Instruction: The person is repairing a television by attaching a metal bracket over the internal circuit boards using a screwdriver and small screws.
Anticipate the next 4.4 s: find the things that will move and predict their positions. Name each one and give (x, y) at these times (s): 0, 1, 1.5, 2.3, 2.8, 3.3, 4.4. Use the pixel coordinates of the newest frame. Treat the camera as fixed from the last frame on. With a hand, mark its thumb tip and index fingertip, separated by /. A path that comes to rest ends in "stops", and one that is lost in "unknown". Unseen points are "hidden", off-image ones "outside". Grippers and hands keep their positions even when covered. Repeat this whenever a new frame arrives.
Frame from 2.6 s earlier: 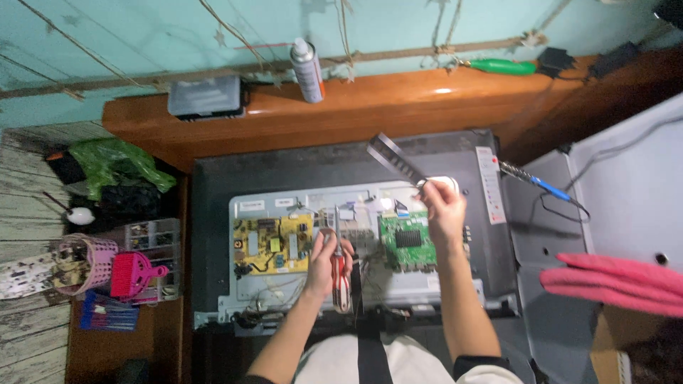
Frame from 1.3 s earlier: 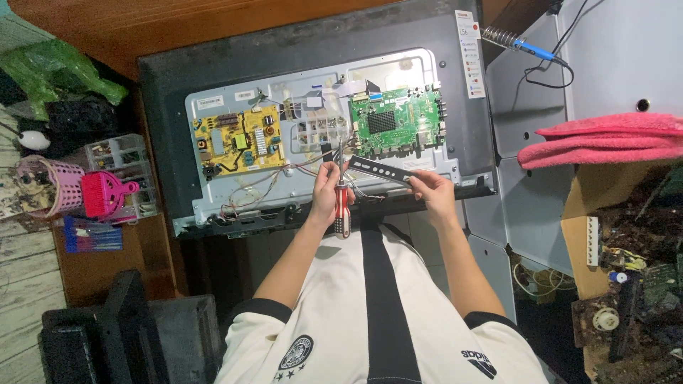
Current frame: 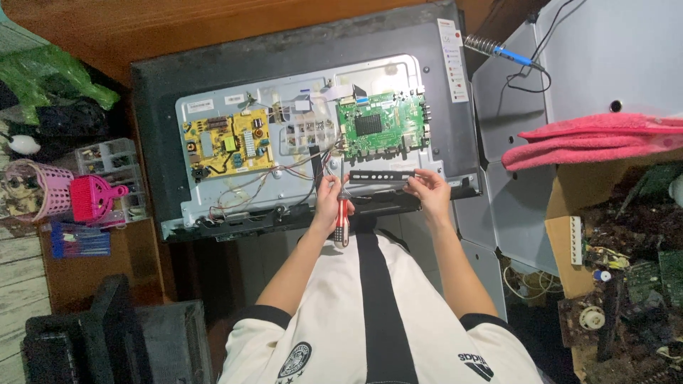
black slotted bracket: (383, 176) (391, 165) (401, 163) (391, 168) (377, 164) (374, 161) (375, 168)
red-handled screwdriver: (343, 207) (352, 200) (358, 200) (368, 200) (363, 198) (354, 193) (353, 191)
left hand: (338, 179)/(339, 180) (349, 172)/(350, 171) (357, 171)/(358, 171) (369, 171)/(369, 170) (363, 171)/(364, 171) (354, 167)/(354, 166) (353, 164)/(352, 164)
right hand: (409, 179)/(414, 169) (417, 170)/(421, 162) (420, 169)/(429, 156) (399, 166)/(409, 151) (375, 172)/(382, 157) (365, 166)/(377, 148) (386, 160)/(385, 155)

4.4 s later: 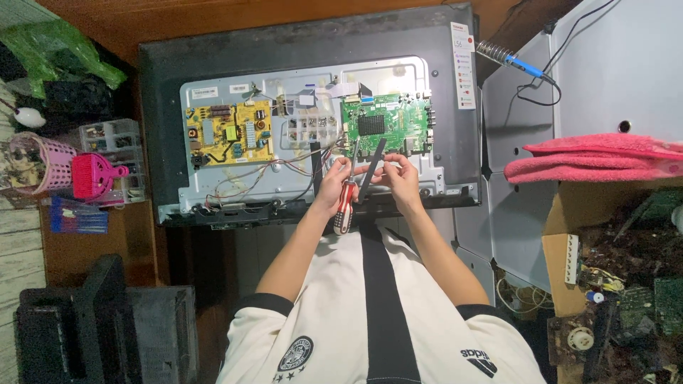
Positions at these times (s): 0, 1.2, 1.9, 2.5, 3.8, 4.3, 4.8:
black slotted bracket: (371, 170) (381, 176) (401, 81) (387, 65) stops
red-handled screwdriver: (349, 190) (355, 191) (316, 195) (292, 187) (373, 189) (369, 186) (370, 184)
left hand: (352, 164)/(351, 163) (357, 165)/(356, 164) (310, 170)/(311, 172) (282, 167)/(284, 169) (336, 146)/(340, 145) (327, 145)/(331, 142) (334, 146)/(338, 143)
right hand: (385, 162)/(384, 156) (388, 161)/(389, 159) (414, 67)/(431, 68) (403, 59)/(411, 58) (378, 209)/(379, 197) (376, 204)/(378, 191) (376, 203)/(381, 190)

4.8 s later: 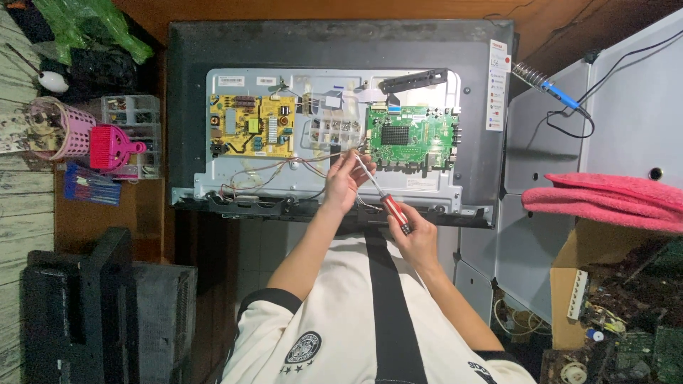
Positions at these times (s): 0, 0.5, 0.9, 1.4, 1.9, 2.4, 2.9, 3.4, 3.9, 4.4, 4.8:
red-handled screwdriver: (385, 197) (395, 208) (395, 196) (391, 188) (391, 186) (394, 186) (403, 190) stops
left hand: (353, 153)/(358, 151) (374, 170)/(376, 170) (370, 162)/(371, 167) (371, 161)/(380, 169) (371, 162)/(380, 170) (366, 165)/(374, 171) (352, 168)/(352, 162) (358, 166)/(357, 165) (366, 161)/(366, 159) stops
right hand: (389, 218)/(395, 205) (397, 230)/(406, 218) (398, 218)/(403, 202) (396, 208)/(398, 192) (395, 204)/(397, 189) (404, 205)/(407, 193) (408, 210)/(417, 196) stops

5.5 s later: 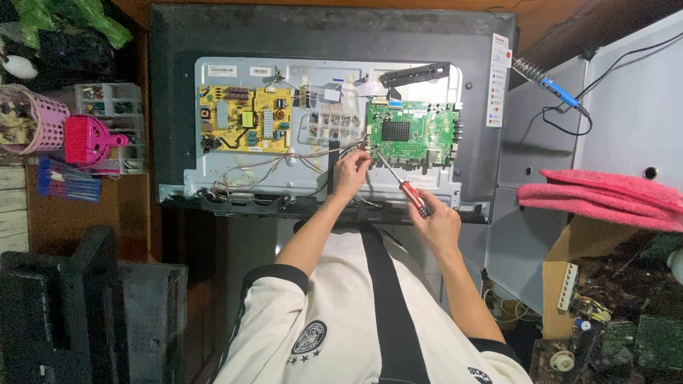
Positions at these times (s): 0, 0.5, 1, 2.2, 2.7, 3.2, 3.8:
right hand: (410, 207)/(418, 193) (409, 201)/(418, 188) (412, 199)/(421, 187) (418, 196)/(424, 185) (411, 193)/(417, 182) (408, 194)/(415, 183) (408, 199)/(411, 186)

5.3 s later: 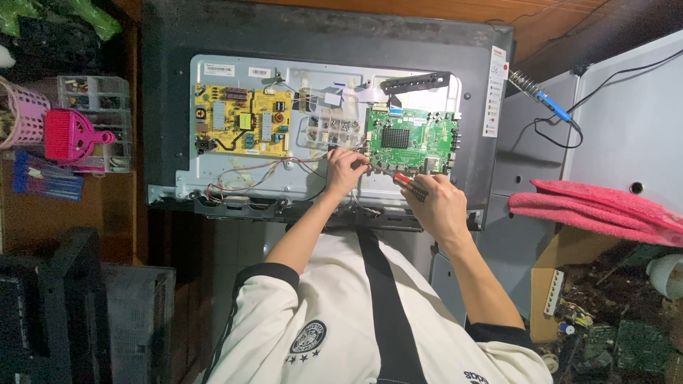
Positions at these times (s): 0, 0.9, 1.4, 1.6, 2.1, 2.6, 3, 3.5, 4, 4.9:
red-handled screwdriver: (397, 177) (392, 180) (387, 175) (383, 170) (384, 166) (384, 166) (385, 167) (384, 169) (375, 168) (359, 166)
right hand: (407, 192)/(415, 181) (402, 196)/(408, 185) (401, 193)/(397, 178) (390, 180)/(389, 172) (386, 175)/(389, 164) (383, 174)/(394, 166) (384, 176)/(395, 168) (383, 176)/(394, 168) (380, 183)/(380, 178) (366, 175)/(370, 160)

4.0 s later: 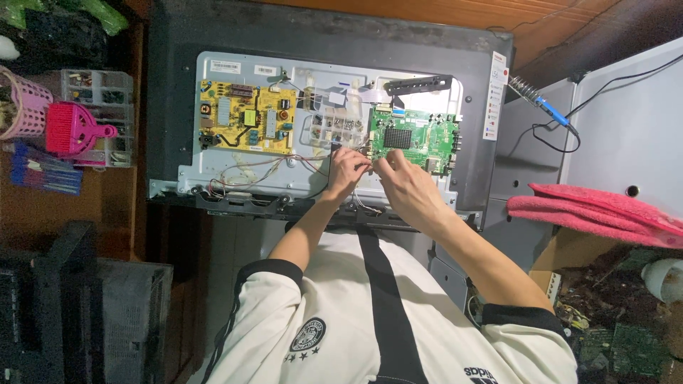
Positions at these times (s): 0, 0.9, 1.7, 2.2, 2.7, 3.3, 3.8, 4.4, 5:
red-handled screwdriver: (377, 165) (362, 163) (369, 169) (373, 165) (370, 165) stops
left hand: (371, 165)/(370, 163) (371, 173)/(370, 162) (387, 173)/(386, 157) (375, 171)/(383, 154) (386, 174)/(387, 161) (377, 170)/(379, 156) stops
right hand: (384, 178)/(383, 173) (369, 170)/(374, 155) (364, 172)/(384, 166) (370, 172)/(386, 163) (390, 181)/(384, 165) (369, 175)/(380, 165) (365, 169)/(375, 155) (384, 182)/(384, 163) (379, 184)/(381, 168)

